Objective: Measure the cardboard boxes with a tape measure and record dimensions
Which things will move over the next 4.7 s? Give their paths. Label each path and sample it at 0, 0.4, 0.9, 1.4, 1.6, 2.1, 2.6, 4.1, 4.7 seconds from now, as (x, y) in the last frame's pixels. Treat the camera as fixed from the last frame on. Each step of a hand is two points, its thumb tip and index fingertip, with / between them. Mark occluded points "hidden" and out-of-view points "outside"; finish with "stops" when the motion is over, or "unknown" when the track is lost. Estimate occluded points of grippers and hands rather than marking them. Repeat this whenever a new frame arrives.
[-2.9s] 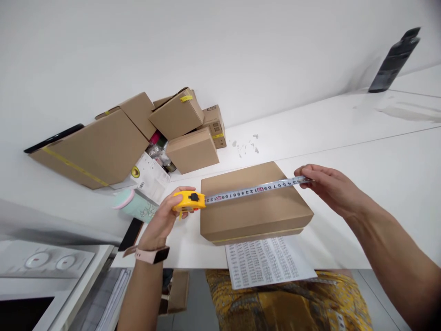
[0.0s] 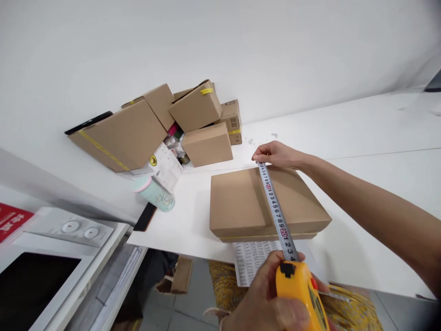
yellow tape measure: (300, 296) (304, 292) (304, 293) (220, 294) (202, 276) (187, 226) (239, 285) (314, 275) (315, 274)
left hand: (304, 310)/(301, 267) (309, 313)/(303, 270) (318, 316)/(305, 265) (221, 294)/(222, 253) (200, 286)/(197, 248) (188, 232)/(188, 208) (243, 300)/(248, 241) (319, 272)/(296, 225) (323, 272)/(294, 223)
right hand: (250, 161)/(258, 164) (249, 168)/(256, 170) (250, 169)/(258, 171) (315, 140)/(305, 150) (327, 207)/(316, 198) (305, 182)/(300, 166) (306, 158)/(299, 151) (256, 167)/(263, 173) (259, 167)/(262, 170)

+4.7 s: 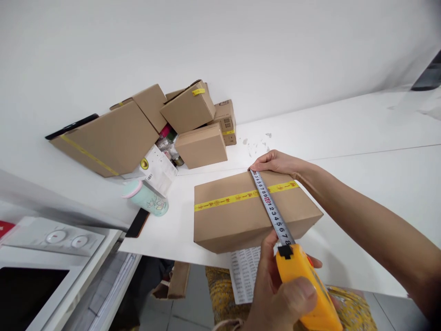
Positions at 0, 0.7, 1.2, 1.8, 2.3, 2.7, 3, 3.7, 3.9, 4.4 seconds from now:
yellow tape measure: (305, 283) (310, 283) (212, 295) (170, 223) (191, 209) (244, 266) (246, 268) (233, 176) (230, 176) (226, 171)
cardboard box with yellow tape stripe: (252, 211) (252, 211) (252, 211) (244, 189) (239, 181) (235, 169) stops
black and white pen: hidden hidden hidden (305, 214) (305, 214) (305, 214) (305, 214) (305, 214) (299, 206) (293, 190)
left hand: (311, 286)/(285, 229) (316, 287)/(287, 230) (204, 278)/(212, 246) (157, 220)/(166, 209) (187, 207)/(190, 198) (242, 301)/(243, 237) (245, 302)/(258, 243) (235, 187)/(241, 159) (234, 185)/(242, 171) (234, 192)/(237, 167)
right hand: (249, 170)/(254, 173) (249, 170)/(255, 174) (287, 137)/(272, 147) (298, 194)/(276, 166) (276, 196)/(277, 171) (324, 185)/(296, 156) (352, 219)/(339, 192) (303, 178)/(301, 178) (291, 196)/(298, 197) (296, 193)/(298, 198)

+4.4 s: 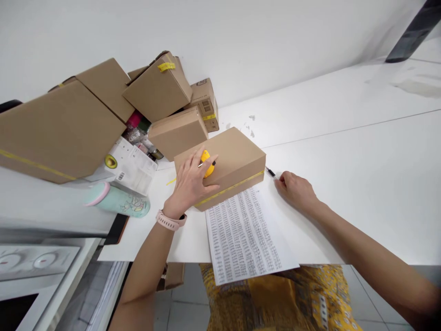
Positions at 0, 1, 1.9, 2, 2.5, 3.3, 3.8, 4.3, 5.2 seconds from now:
yellow tape measure: (205, 164) (199, 156) stops
black and white pen: (277, 178) (265, 207) (265, 172) (268, 169) (269, 171) (269, 171) (271, 170) stops
left hand: (217, 186)/(217, 158) (222, 181)/(229, 163) (257, 214)/(256, 194) (257, 212)/(256, 194) (255, 209)/(256, 194) stops
right hand: (280, 179)/(282, 183) (278, 228)/(264, 203) (251, 178)/(255, 179) (252, 176)/(259, 181) (251, 178)/(257, 180) (253, 179)/(260, 183) stops

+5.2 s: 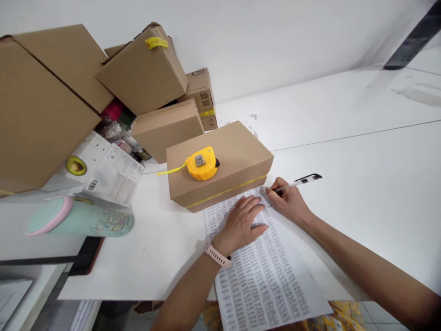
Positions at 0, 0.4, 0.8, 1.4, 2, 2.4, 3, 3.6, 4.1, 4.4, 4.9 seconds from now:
yellow tape measure: (202, 163) (202, 163) (202, 163) (202, 163) (202, 163) (202, 163) (200, 162) (216, 191) (191, 177) (136, 168) (152, 173)
black and white pen: (295, 183) (294, 182) (295, 182) (295, 182) (295, 182) (306, 185) (283, 205) (288, 212) stops
left hand: (267, 227)/(266, 209) (268, 226)/(266, 208) (268, 226)/(268, 209) (268, 227)/(267, 208) (267, 227)/(267, 208) (267, 227)/(267, 209) (220, 185)/(202, 171) (259, 243)/(232, 184) (199, 216)/(181, 174) (117, 172)/(132, 172) (142, 176)/(151, 178)
right hand: (266, 190)/(273, 193) (266, 189)/(274, 193) (267, 190)/(274, 194) (267, 190)/(275, 193) (267, 189)/(275, 193) (273, 183)/(278, 189) (290, 189)/(274, 177) (312, 180)/(295, 172) (261, 166)/(263, 180) (264, 118)/(264, 128) (252, 134)/(253, 142)

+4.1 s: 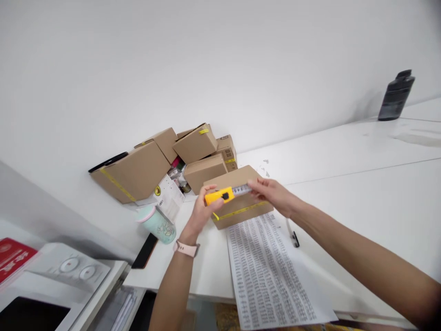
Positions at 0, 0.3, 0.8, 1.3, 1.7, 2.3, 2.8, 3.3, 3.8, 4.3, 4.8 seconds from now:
yellow tape measure: (219, 197) (187, 192) (194, 197) (193, 198) (193, 198) (195, 199) (217, 225) (261, 217) (261, 216) (262, 221) (258, 225)
left hand: (222, 199)/(215, 187) (187, 187)/(189, 190) (195, 192)/(196, 196) (192, 193)/(194, 197) (192, 192)/(195, 198) (195, 192)/(198, 196) (214, 221)/(221, 214) (246, 198)/(255, 206) (245, 197)/(256, 205) (248, 198)/(255, 205) (248, 198)/(252, 207)
right hand: (246, 180)/(251, 189) (260, 163)/(261, 168) (257, 172)/(259, 177) (256, 174)/(260, 179) (254, 174)/(260, 179) (255, 175)/(259, 180) (245, 155)/(250, 159) (232, 171)/(230, 168) stops

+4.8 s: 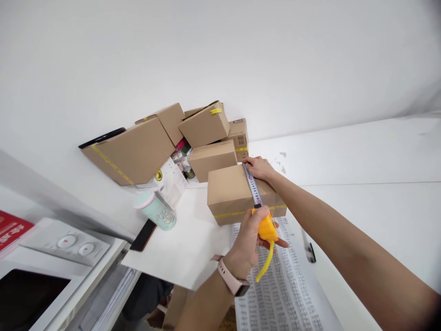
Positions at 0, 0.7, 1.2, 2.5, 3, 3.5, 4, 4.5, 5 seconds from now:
yellow tape measure: (266, 226) (208, 235) (203, 219) (256, 231) (264, 227) (266, 220) (270, 222) (265, 221) (271, 261)
cardboard box with yellow tape stripe: (244, 194) (244, 194) (243, 192) (243, 184) stops
left hand: (267, 205)/(268, 214) (210, 227)/(208, 220) (207, 212)/(204, 208) (267, 227)/(249, 199) (261, 209)/(266, 209) (255, 197)/(264, 199) (260, 198)/(263, 196) (258, 200)/(270, 210) (288, 286)/(250, 221)
right hand: (246, 164)/(242, 162) (294, 185)/(287, 188) (284, 202)/(277, 197) (248, 169)/(251, 178) (242, 151)/(247, 157) (244, 153)/(246, 157) (245, 155)/(246, 158) (247, 150)/(248, 154) (292, 204)/(292, 202)

